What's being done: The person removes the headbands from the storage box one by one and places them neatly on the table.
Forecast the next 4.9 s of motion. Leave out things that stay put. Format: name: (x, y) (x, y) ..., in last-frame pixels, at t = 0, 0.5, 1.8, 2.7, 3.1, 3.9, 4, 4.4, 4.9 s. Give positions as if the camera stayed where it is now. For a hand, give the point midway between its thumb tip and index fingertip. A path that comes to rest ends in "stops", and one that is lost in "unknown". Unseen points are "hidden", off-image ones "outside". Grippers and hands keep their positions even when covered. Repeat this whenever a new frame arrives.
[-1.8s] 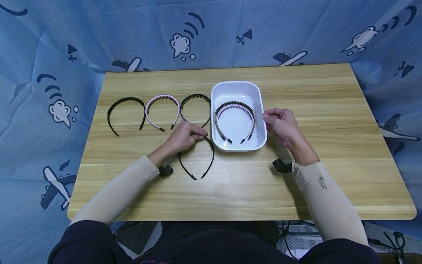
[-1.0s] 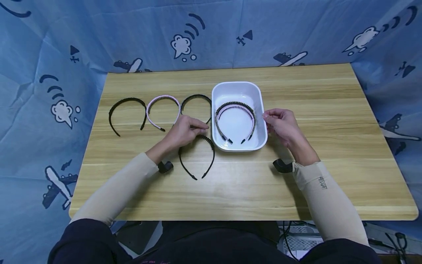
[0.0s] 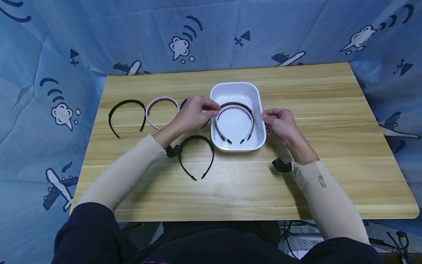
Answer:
left hand: (227, 112) (240, 105) (261, 97) (258, 99) (257, 100) (248, 106) stops

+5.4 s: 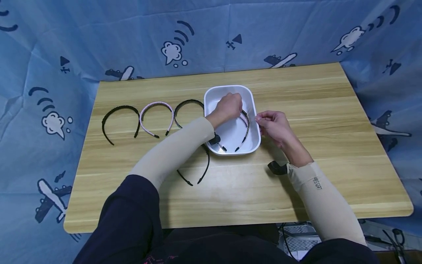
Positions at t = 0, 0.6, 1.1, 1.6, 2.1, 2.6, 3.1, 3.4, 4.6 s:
pink toothed headband: (230, 130) (232, 130) (231, 130) (230, 129) (228, 129) (223, 128) (213, 125) (207, 124) (184, 132)
left hand: (244, 113) (246, 113) (246, 112) (244, 109) (243, 107) (236, 105) (226, 103) (219, 103) (196, 111)

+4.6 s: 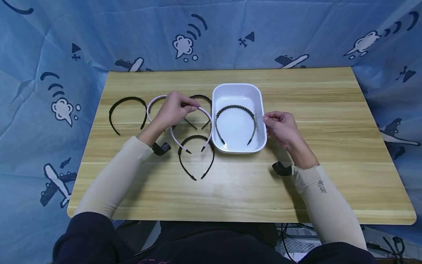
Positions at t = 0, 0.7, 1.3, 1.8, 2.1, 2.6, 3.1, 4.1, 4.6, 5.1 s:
pink toothed headband: (191, 128) (179, 133) (170, 140) (165, 145) (162, 147) (161, 150) (160, 152) stops
left hand: (205, 107) (192, 113) (182, 121) (177, 126) (174, 129) (173, 131) (172, 133) stops

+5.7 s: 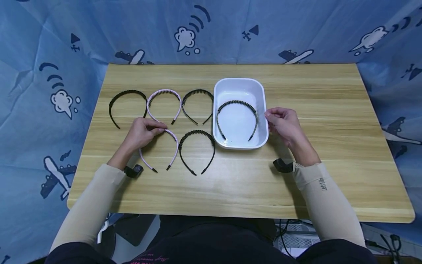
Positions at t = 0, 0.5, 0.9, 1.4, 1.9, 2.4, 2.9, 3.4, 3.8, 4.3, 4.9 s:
left hand: (172, 129) (173, 125) (179, 122) (194, 115) (210, 109) (225, 106) (241, 102) (252, 98) (263, 96) stops

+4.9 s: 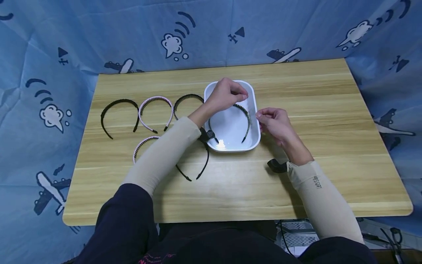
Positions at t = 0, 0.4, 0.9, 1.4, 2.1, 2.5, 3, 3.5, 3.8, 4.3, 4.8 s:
dark olive toothed headband: (229, 121) (229, 121) (229, 121) (229, 121) (229, 121) (230, 121) (231, 120) (229, 119) (227, 118) (218, 117) (208, 116)
left hand: (254, 96) (252, 97) (248, 100) (242, 102) (241, 103) (241, 103) (245, 102) (244, 99) (242, 98) (232, 96) (221, 95)

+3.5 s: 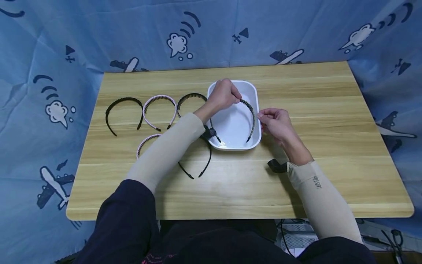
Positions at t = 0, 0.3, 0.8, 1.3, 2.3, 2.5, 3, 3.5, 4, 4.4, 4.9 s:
dark olive toothed headband: (233, 118) (231, 117) (222, 116) (212, 114) (193, 114) (189, 116) (178, 120) (167, 124) (156, 128) (147, 130) (137, 136)
left hand: (247, 99) (245, 97) (236, 96) (225, 94) (206, 95) (202, 96) (191, 100) (180, 104) (168, 107) (159, 109) (147, 114)

